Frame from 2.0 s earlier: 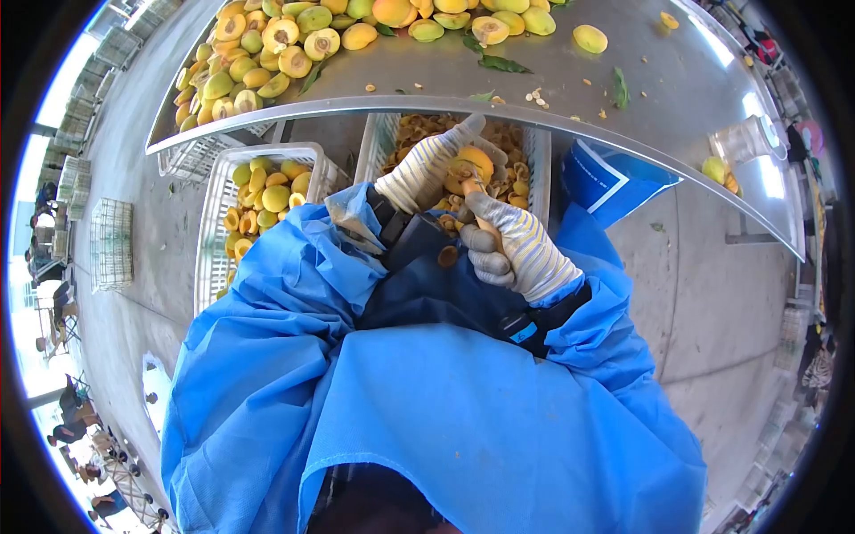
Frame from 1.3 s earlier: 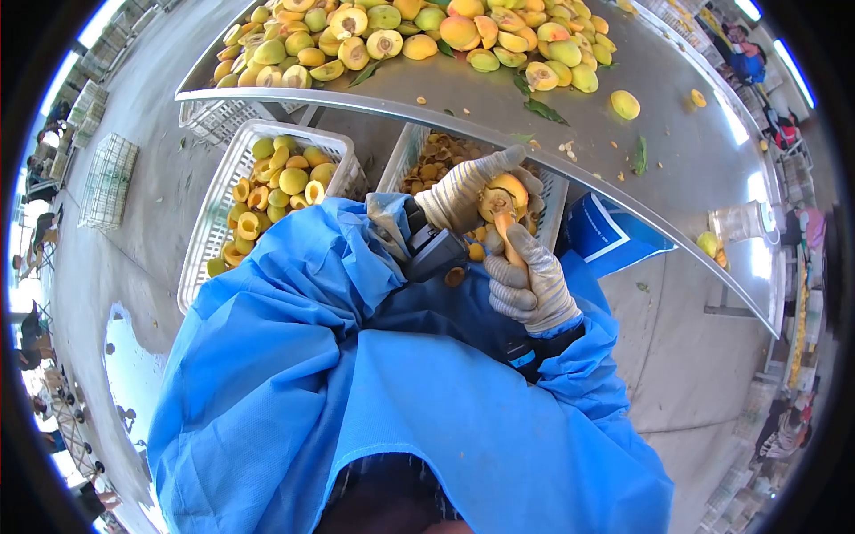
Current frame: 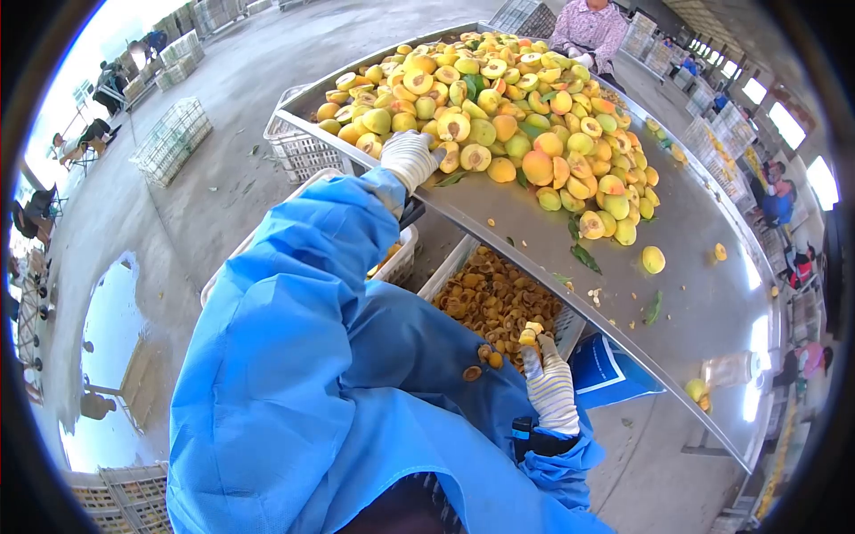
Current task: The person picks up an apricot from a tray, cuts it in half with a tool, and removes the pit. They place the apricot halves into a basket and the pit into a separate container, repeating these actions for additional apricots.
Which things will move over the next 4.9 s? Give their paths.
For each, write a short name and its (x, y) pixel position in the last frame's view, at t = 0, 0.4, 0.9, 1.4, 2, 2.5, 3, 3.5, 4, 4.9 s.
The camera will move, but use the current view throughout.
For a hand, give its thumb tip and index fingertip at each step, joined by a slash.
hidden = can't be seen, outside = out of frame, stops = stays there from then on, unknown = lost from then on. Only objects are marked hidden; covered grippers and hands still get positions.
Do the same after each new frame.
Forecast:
wooden-handled pitting tool: (533, 350) (534, 352) (550, 340) (547, 338) (525, 343) (562, 336) (561, 336) (563, 339) (536, 340) (569, 337)
yellow-orange apricot half: (453, 127) (462, 131) (530, 244) (551, 317) (530, 327) (543, 315) (545, 302) (535, 315) (531, 319) (552, 326)
left hand: (443, 154)/(429, 142) (467, 141)/(451, 115) (533, 236)/(539, 229) (550, 289)/(562, 300) (549, 285)/(543, 321) (548, 287)/(556, 293) (545, 280)/(555, 277) (538, 277)/(554, 290) (541, 289)/(552, 298) (552, 308)/(567, 309)
right hand: (525, 347)/(533, 339) (517, 354)/(541, 345) (540, 345)/(546, 334) (535, 348)/(550, 345) (516, 353)/(528, 349) (543, 341)/(542, 339) (539, 335)/(545, 331) (551, 342)/(556, 336) (525, 348)/(543, 340) (551, 336)/(560, 333)

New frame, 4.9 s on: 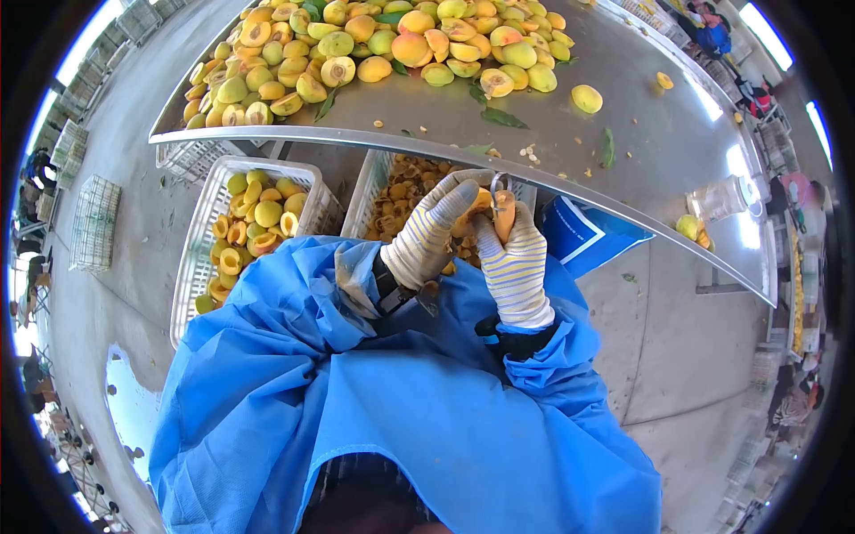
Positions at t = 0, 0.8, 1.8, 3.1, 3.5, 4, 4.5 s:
wooden-handled pitting tool: (502, 210) (464, 218) (474, 247) (472, 239) (472, 237) (485, 225) (473, 236)
yellow-orange apricot half: (474, 204) (448, 200) (476, 204) hidden hidden hidden hidden
yellow apricot half: (310, 88) (310, 88) (310, 88) (310, 88) (317, 79) (447, 193) (452, 216)
left hand: (460, 184)/(487, 178) (434, 164)/(462, 169) (465, 174)/(487, 183) (294, 92)/(270, 91) (321, 74)/(318, 66) (429, 152)/(464, 169) (441, 170)/(475, 196)
right hand: (479, 216)/(491, 208) (448, 234)/(461, 222) (486, 224)/(463, 258) (462, 249)/(477, 244) (459, 252)/(474, 246) (475, 242)/(487, 231) (466, 248)/(486, 245)

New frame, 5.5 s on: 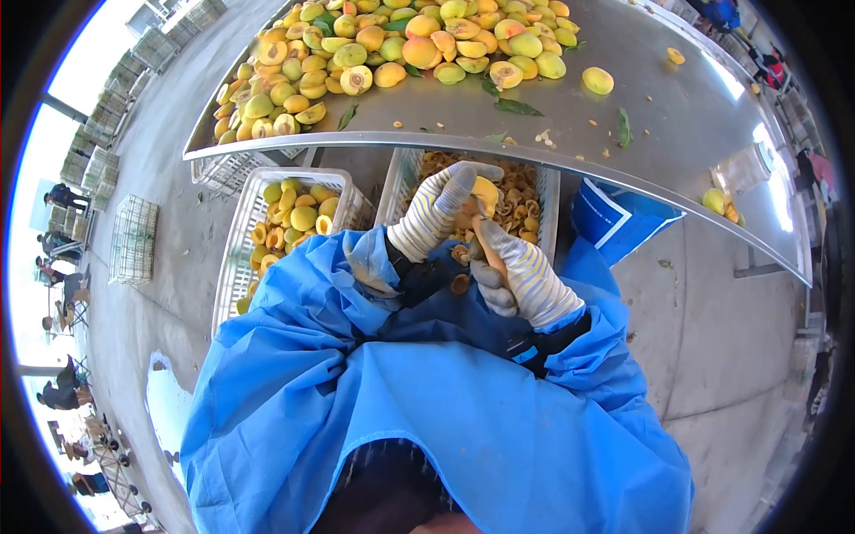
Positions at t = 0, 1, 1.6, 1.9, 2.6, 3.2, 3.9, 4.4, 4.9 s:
wooden-handled pitting tool: (485, 240) (494, 241) (496, 217) (514, 201) (508, 203) (532, 209) (506, 203) (480, 222) (476, 233)
yellow apricot half: (480, 199) (483, 199) (454, 184) (468, 180) hidden hidden hidden hidden hidden
yellow apricot half: (310, 115) (310, 115) (310, 115) (310, 115) (311, 112) (466, 164) (470, 186) (470, 198) (473, 210)
left hand: (468, 171)/(496, 175) (486, 182)/(495, 176) (429, 136)/(477, 151) (463, 161)/(475, 152) (313, 119)/(303, 104) (456, 193)/(474, 152) (433, 153)/(475, 154) (445, 156)/(481, 169) (474, 165)/(493, 192)
right hand: (492, 216)/(477, 258) (476, 241)/(477, 221) (511, 196)/(487, 227) (499, 210)/(508, 198) (489, 212)/(499, 201) (511, 194)/(519, 173) (494, 215)/(506, 209) (471, 239)/(491, 224) (474, 235)/(465, 258)

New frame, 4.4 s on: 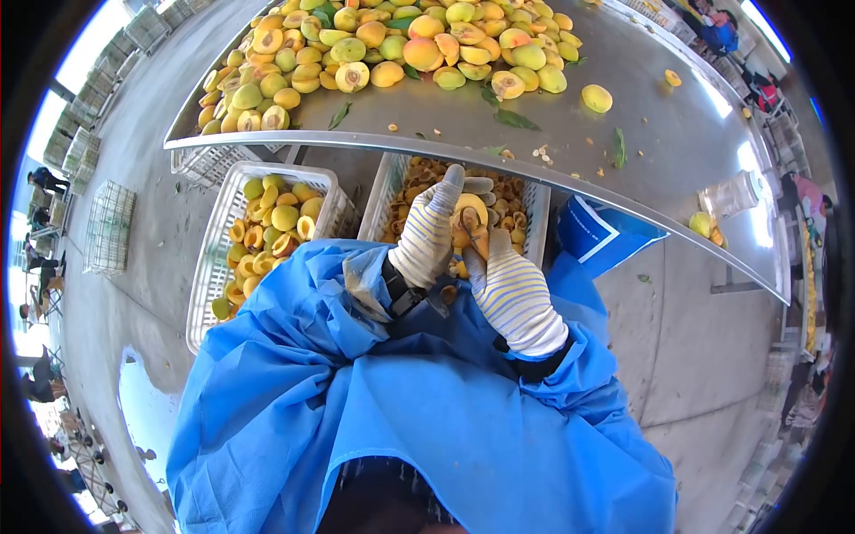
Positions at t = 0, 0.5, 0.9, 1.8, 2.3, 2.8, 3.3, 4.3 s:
wooden-handled pitting tool: (478, 239) (476, 252) (481, 254) (496, 240) (500, 237) (504, 242) (512, 224) (490, 224)
yellow apricot half: (469, 214) (472, 226) (473, 216) (450, 199) hidden hidden hidden hidden
pale yellow apricot half: (351, 76) (351, 76) (351, 76) (351, 76) (351, 76) (370, 79) (419, 127) (483, 204)
left hand: (451, 170)/(483, 185) (480, 182)/(494, 210) (473, 172)/(487, 190) (432, 151)/(450, 161) (296, 131)/(289, 121) (377, 79)/(352, 74) (421, 121)/(422, 109) (471, 180)/(493, 182)
right hand: (468, 256)/(489, 241) (475, 254)/(462, 276) (494, 239)/(475, 270) (510, 235)/(479, 255) (493, 246)/(497, 227) (488, 241)/(507, 238) (506, 214)/(497, 228) (481, 240)/(498, 233)

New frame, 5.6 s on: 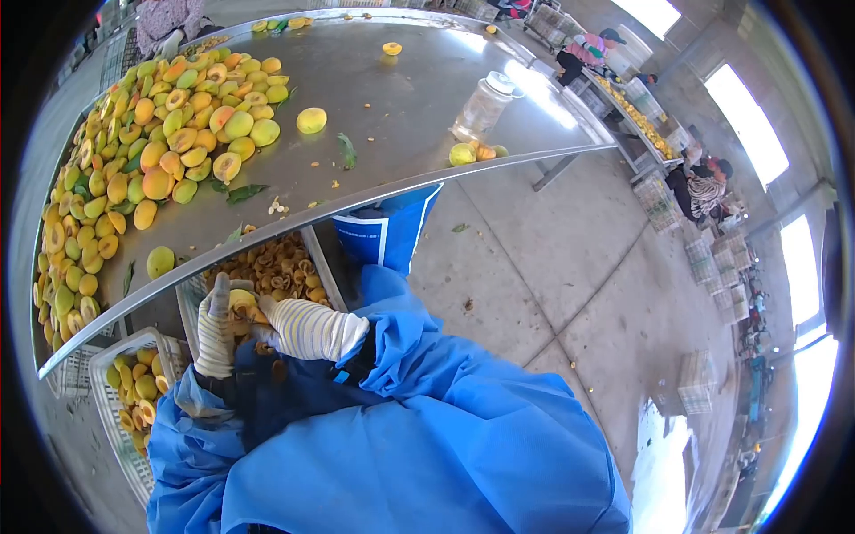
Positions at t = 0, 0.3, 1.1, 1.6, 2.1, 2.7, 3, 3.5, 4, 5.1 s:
wooden-handled pitting tool: (256, 315) (257, 324) (258, 319) (250, 321) (254, 328) (246, 339) (251, 341) (246, 332) (267, 310) (264, 298)
pale yellow apricot half: (240, 304) (236, 313) (236, 306) (224, 313) (233, 313) (227, 308) (235, 312) (220, 303) hidden hidden
green-yellow apricot half: (160, 262) (160, 262) (160, 262) (160, 262) (160, 262) (160, 262) (160, 262) (160, 262) (160, 262) (218, 296)
left hand: (220, 278)/(246, 286) (214, 280)/(251, 294) (213, 273)/(248, 292) (190, 273)/(239, 282) (215, 277)/(240, 290) (203, 274)/(232, 282) (219, 274)/(243, 288) (204, 272)/(222, 277) (127, 307)/(111, 302) (186, 275)/(210, 268)
right hand: (268, 329)/(262, 317) (248, 327)/(261, 342) (252, 336)/(261, 336) (242, 328)/(254, 339) (245, 342)/(254, 333) (236, 318)/(250, 354) (240, 328)/(254, 356) (244, 308)/(252, 346) (272, 324)/(261, 289) (270, 312)/(252, 270)

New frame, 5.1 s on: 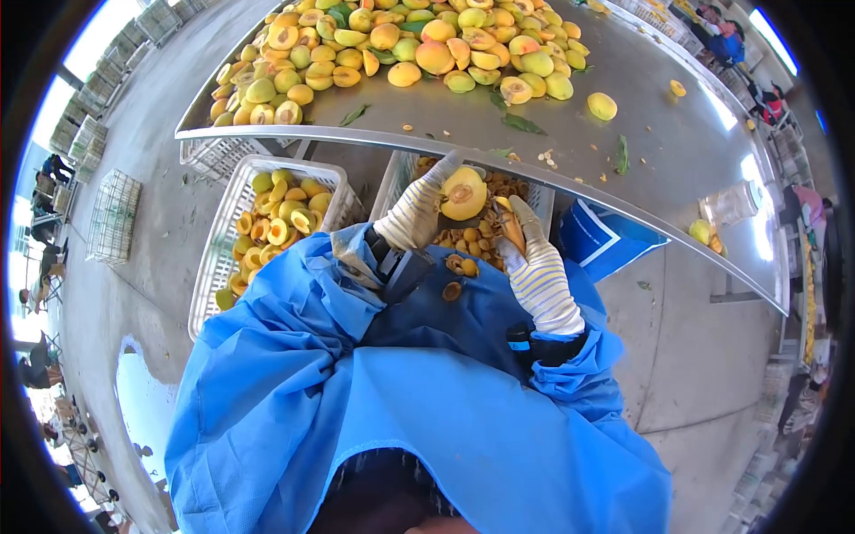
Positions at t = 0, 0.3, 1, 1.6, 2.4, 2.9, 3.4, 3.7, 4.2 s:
wooden-handled pitting tool: (510, 228) (509, 227) (488, 229) (505, 225) (494, 235) (493, 238) (473, 244) (509, 222) (490, 236)
green-yellow apricot half: (462, 194) (467, 199) (478, 210) (490, 204) (485, 217) (479, 220) (451, 233) (471, 193) (483, 201)
left hand: (454, 154)/(476, 165) (494, 214)/(495, 203) (466, 173)/(489, 191) (479, 189)/(490, 175) (476, 173)/(504, 207) (475, 181)/(497, 217) (461, 190)/(470, 207) (483, 198)/(480, 190) (472, 183)/(491, 191)
right hand: (505, 244)/(517, 198) (500, 240)/(521, 198) (482, 246)/(499, 238) (497, 232)/(495, 233) (480, 249)/(500, 235) (483, 252)/(502, 241) (472, 256)/(480, 236) (472, 241)/(480, 219) (477, 245)/(480, 238)

